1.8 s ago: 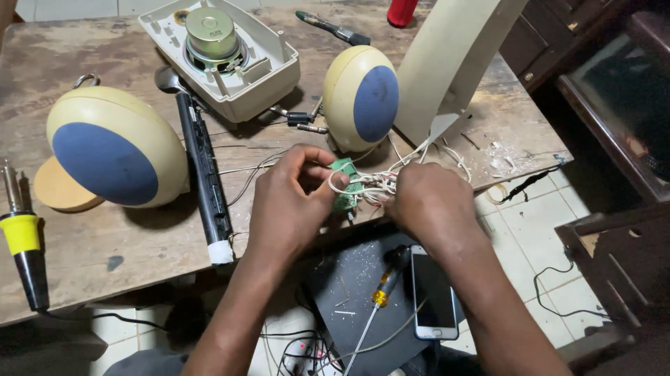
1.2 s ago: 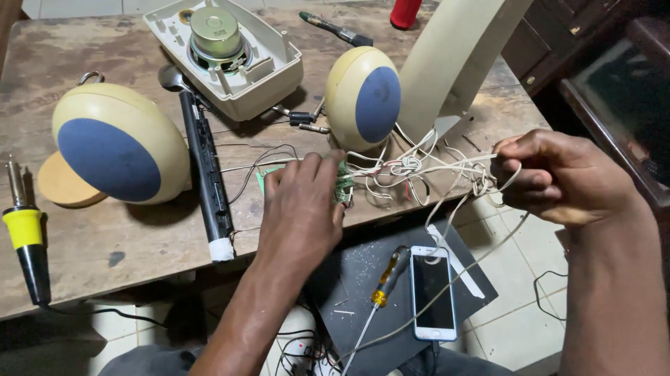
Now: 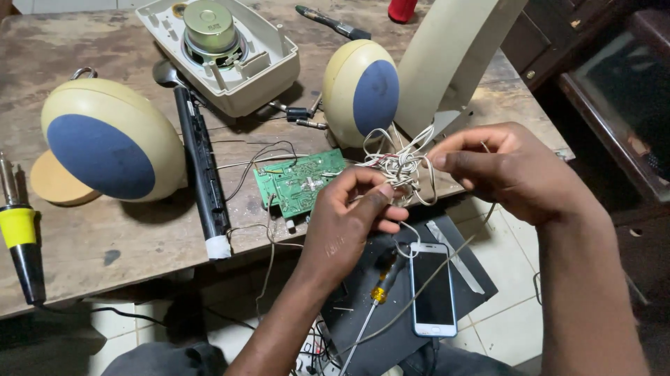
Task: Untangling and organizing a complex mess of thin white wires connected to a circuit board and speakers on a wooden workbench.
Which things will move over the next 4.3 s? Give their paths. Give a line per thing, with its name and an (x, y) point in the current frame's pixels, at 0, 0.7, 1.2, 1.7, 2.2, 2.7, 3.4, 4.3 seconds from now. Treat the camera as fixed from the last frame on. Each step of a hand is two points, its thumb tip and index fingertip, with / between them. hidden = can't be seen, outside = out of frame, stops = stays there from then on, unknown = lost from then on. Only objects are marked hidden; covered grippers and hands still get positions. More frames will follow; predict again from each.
tangle of white wires: (399, 168) (397, 169) (397, 167) (387, 160) (394, 160) (381, 159) (386, 157) (400, 165)
left hand: (389, 186)/(390, 190) (383, 187)/(387, 177) (382, 189)/(389, 193) (370, 176)/(371, 177) (368, 169)/(370, 177) (353, 160)/(355, 157) (353, 166)/(360, 164) (389, 191)/(394, 195)
right hand: (439, 164)/(430, 167) (420, 172)/(408, 186) (430, 139)/(425, 150) (402, 175)/(411, 174) (450, 127)/(451, 120) (399, 161)/(404, 167) (450, 121)/(449, 120) (493, 136)/(496, 150)

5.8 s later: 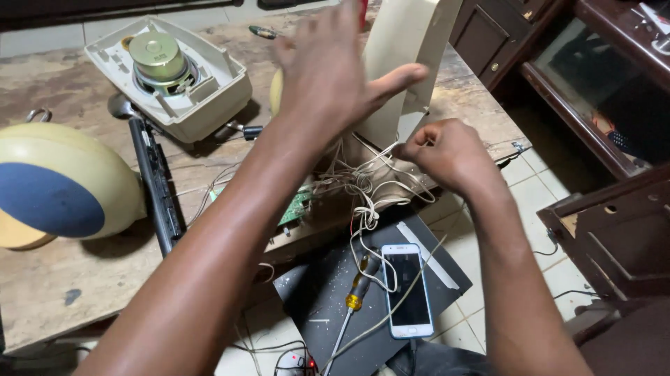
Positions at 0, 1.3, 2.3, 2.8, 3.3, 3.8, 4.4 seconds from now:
tangle of white wires: (363, 183) (365, 189) (365, 199) (363, 183) (360, 178) stops
tall empty beige speaker casing: (406, 61) (413, 59) (419, 63) stops
left hand: (429, 68)/(362, 23) (371, 55)/(368, 13) (373, 58)/(364, 5) (368, 56)/outside stops
right hand: (397, 151)/(409, 164) (399, 145)/(394, 155) (398, 118)/(435, 147) (413, 200)/(434, 197) (397, 141)/(412, 148) (400, 161)/(411, 167) (436, 197)/(439, 209)

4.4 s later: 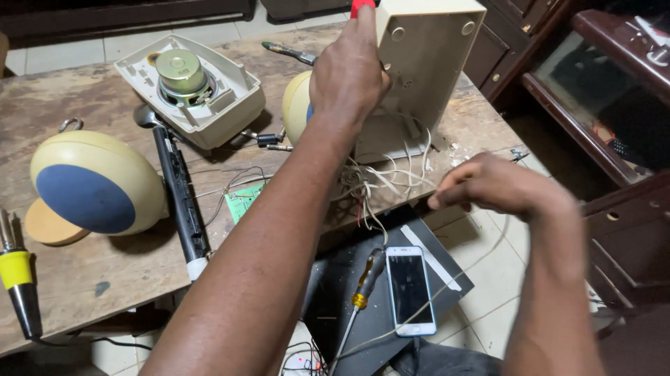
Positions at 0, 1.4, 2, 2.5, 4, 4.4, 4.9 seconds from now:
tangle of white wires: (362, 183) (355, 181) (356, 181) (347, 179) (352, 174) (350, 172) (340, 172)
tall empty beige speaker casing: (421, 75) (397, 70) stops
left hand: (374, 69)/(368, 20) (350, 191)/(350, 191) (346, 183)/(356, 188) (340, 198)/(345, 201) (347, 182)/(338, 180) (336, 179)/(336, 179) (331, 168)/(335, 163)
right hand: (436, 199)/(440, 211) (377, 172)/(369, 172) (371, 166)/(370, 169) (357, 167)/(355, 166) (361, 171)/(357, 157) (357, 164)/(361, 151) (346, 186)/(348, 190)

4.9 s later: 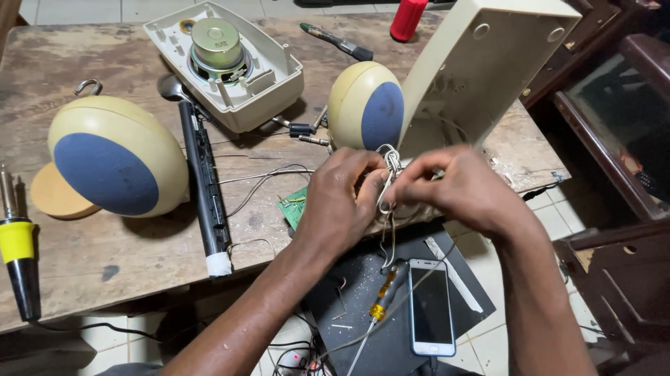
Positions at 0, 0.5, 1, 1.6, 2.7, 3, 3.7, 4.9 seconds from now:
green circuit board: (295, 207) (295, 207) (295, 207) (349, 213) (336, 208) (338, 209) (344, 211) (291, 206)
left hand: (381, 173)/(384, 167) (389, 183)/(387, 184) (370, 161)/(392, 148) (389, 168)/(382, 168) (325, 145)/(334, 141) (389, 189)/(371, 184) (357, 143)/(350, 155) (396, 191)/(388, 153)
right hand: (394, 193)/(395, 198) (402, 178)/(401, 180) (404, 186)/(398, 174) (391, 181)/(393, 159) (398, 192)/(398, 183) (394, 193)/(394, 181) (401, 193)/(404, 182) (402, 174)/(407, 167)

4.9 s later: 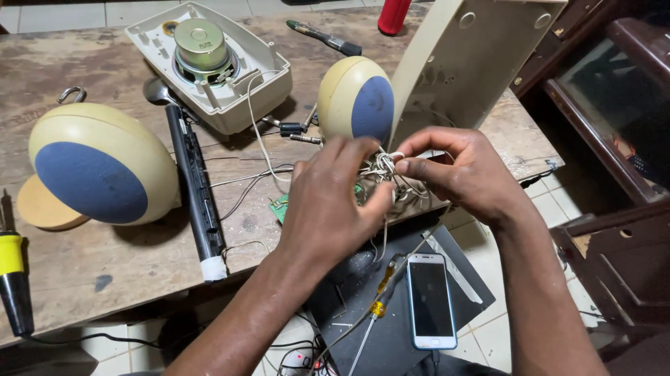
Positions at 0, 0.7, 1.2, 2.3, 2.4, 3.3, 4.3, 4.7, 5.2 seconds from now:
tangle of white wires: (386, 170) (379, 179) (377, 178) (378, 188) stops
green circuit board: (283, 207) (343, 207) (343, 212) (342, 195) (340, 196) (350, 207) (352, 208) (345, 206) (345, 202)
left hand: (388, 187)/(378, 148) (354, 168)/(351, 145) (357, 177)/(353, 154) (353, 189)/(360, 182) (349, 194)/(354, 187) (339, 187)/(347, 188) (327, 191)/(343, 195) (325, 191)/(338, 194) (351, 182)/(356, 169)
right hand: (394, 169)/(399, 162) (451, 193)/(461, 187) (465, 128)/(475, 105) (392, 166)/(378, 158) (407, 149)/(396, 147) (427, 153)/(417, 120) (426, 157)/(395, 124) (521, 99)/(519, 98) (404, 183)/(399, 186)

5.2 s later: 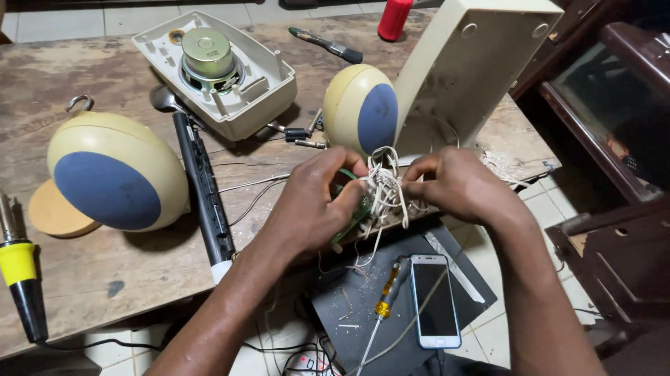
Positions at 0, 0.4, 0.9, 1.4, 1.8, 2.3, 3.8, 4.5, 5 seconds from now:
tangle of white wires: (384, 188) (385, 187) (397, 185) (393, 187) (388, 186) (396, 181) (394, 194) (401, 198) (395, 196)
green circuit board: (352, 207) (344, 211) (355, 212) (365, 212) (361, 217) (343, 199) (340, 204) stops
left hand: (357, 186)/(361, 174) (345, 174)/(358, 161) (382, 187)/(385, 170) (368, 197)/(378, 169) (368, 191)/(360, 194) (325, 179)/(329, 157) (372, 197)/(364, 140) (312, 135)/(319, 134) (301, 134)/(304, 128)
right hand: (407, 187)/(402, 190) (408, 172)/(402, 167) (409, 171)/(397, 167) (394, 178)/(391, 168) (397, 172)/(391, 169) (422, 163)/(415, 165) (415, 149)/(435, 159) (453, 159)/(482, 171) (539, 97)/(542, 119)

